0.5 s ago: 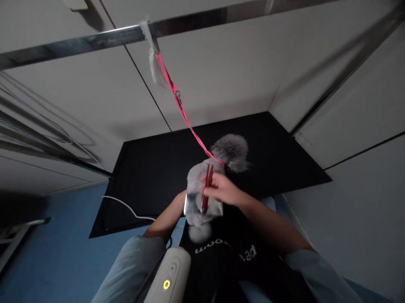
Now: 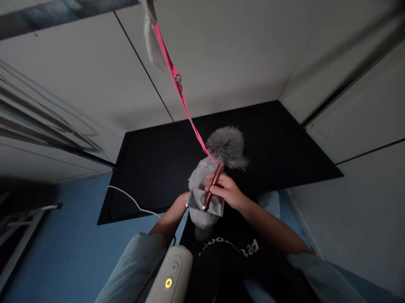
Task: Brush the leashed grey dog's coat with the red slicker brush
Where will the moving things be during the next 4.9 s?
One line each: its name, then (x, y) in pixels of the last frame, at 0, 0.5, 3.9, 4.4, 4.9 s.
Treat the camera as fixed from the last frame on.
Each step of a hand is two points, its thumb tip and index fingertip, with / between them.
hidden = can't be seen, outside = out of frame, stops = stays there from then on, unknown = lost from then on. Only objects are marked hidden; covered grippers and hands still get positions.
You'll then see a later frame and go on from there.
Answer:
red slicker brush: (211, 194) (214, 187) (233, 176) (231, 179) (213, 217)
right hand: (211, 177)/(212, 170) (216, 175)/(219, 172) (230, 178)/(231, 174) (230, 182)/(232, 178) (220, 219)/(218, 217)

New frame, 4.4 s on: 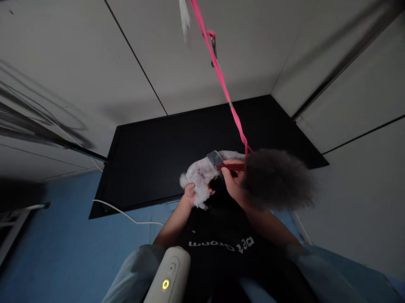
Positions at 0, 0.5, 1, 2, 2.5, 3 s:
red slicker brush: (224, 164) (207, 202) (218, 198) (221, 205) (217, 191) (210, 183)
small grey dog: (235, 170) (235, 170) (237, 168) (231, 169) (224, 169) (230, 167)
left hand: (196, 182)/(203, 183) (193, 178)/(203, 180) (190, 171)/(204, 173) (197, 180)/(205, 184) (198, 202)/(202, 200) (192, 204)/(199, 208)
right hand: (223, 167)/(225, 163) (214, 203)/(212, 201) (220, 201)/(218, 198) (220, 200)/(221, 201) (215, 187)/(213, 170) (213, 189)/(208, 171)

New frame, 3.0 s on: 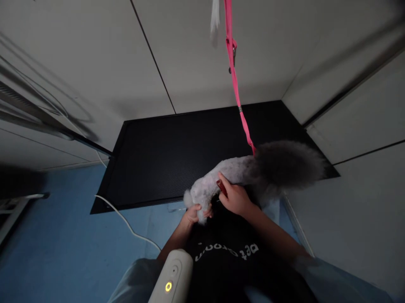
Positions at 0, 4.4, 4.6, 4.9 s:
red slicker brush: (221, 187) (235, 179) (249, 165) (257, 142)
small grey dog: (242, 172) hidden hidden (245, 161)
right hand: (223, 193)/(219, 173) (237, 182)/(232, 175) (247, 167)/(246, 164) (248, 147)/(249, 146)

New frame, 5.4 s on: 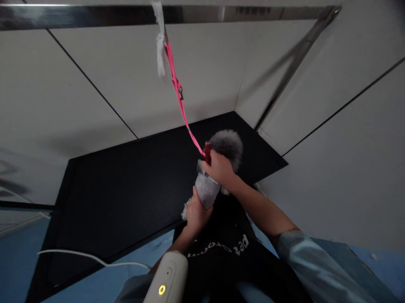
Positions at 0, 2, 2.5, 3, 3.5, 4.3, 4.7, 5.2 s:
red slicker brush: (206, 160) (262, 195) (262, 212) (218, 230) (223, 204) (214, 222) (215, 214) (213, 219)
small grey dog: (212, 176) (234, 166) (234, 165) (229, 166) (232, 163) (234, 166) (230, 163) (226, 167)
left hand: (210, 205)/(194, 186) (222, 192)/(221, 187) (215, 187)/(214, 176) (210, 181)/(208, 173) (211, 182)/(211, 173) (222, 173)/(219, 177) (216, 172)/(217, 176) (213, 175)/(218, 177)
right hand: (202, 166)/(205, 165) (263, 196)/(264, 195) (269, 210)/(264, 209) (217, 239)/(212, 240) (217, 224)/(210, 222) (208, 228)/(201, 222) (208, 228)/(208, 227) (213, 228)/(213, 227)

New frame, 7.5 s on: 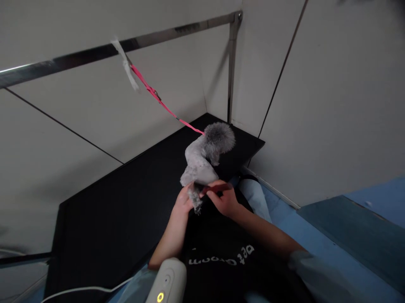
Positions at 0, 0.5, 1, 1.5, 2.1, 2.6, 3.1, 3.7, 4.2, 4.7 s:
red slicker brush: (209, 190) (211, 191) (216, 213) (224, 177) (210, 190) (214, 179) (214, 183) (206, 191) (193, 174) (206, 174)
small grey dog: (202, 155) (202, 151) (209, 151) (207, 154) (206, 154) (210, 155) (209, 155) (207, 165) (205, 170) (207, 166)
left hand: (197, 181)/(195, 183) (192, 177)/(189, 179) (201, 165)/(210, 164) (194, 163)/(198, 168) (199, 164)/(202, 170) (200, 163)/(204, 172) (200, 163)/(204, 172) (179, 186)/(189, 192) (174, 193)/(183, 202) (178, 188)/(185, 197)
right hand: (205, 192)/(205, 189) (211, 189)/(213, 188) (216, 205)/(216, 203) (219, 185)/(220, 184) (209, 191)/(210, 189) (210, 187)/(210, 184) (211, 189)/(213, 187) (201, 171)/(203, 177) (191, 172)/(189, 173) (196, 163)/(194, 162)

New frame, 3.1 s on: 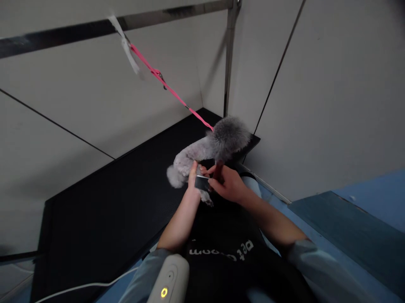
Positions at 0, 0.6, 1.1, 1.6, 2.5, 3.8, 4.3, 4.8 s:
red slicker brush: (209, 179) (201, 187) (188, 170) (201, 170) (218, 190) (203, 186) (203, 179) (195, 193)
small grey dog: (205, 151) (202, 162) (200, 166) (202, 162) (201, 150) hidden (177, 156) (188, 151)
left hand: (196, 159)/(200, 168) (174, 182)/(184, 188) (168, 189)/(178, 199) (172, 184)/(180, 193) (182, 170)/(186, 174) unknown
right hand: (206, 185)/(208, 183) (197, 167)/(199, 173) (186, 168)/(184, 169) (192, 159)/(189, 158) (207, 180)/(204, 180) (208, 180)/(209, 179) (204, 174)/(205, 173) (195, 194)/(195, 195)

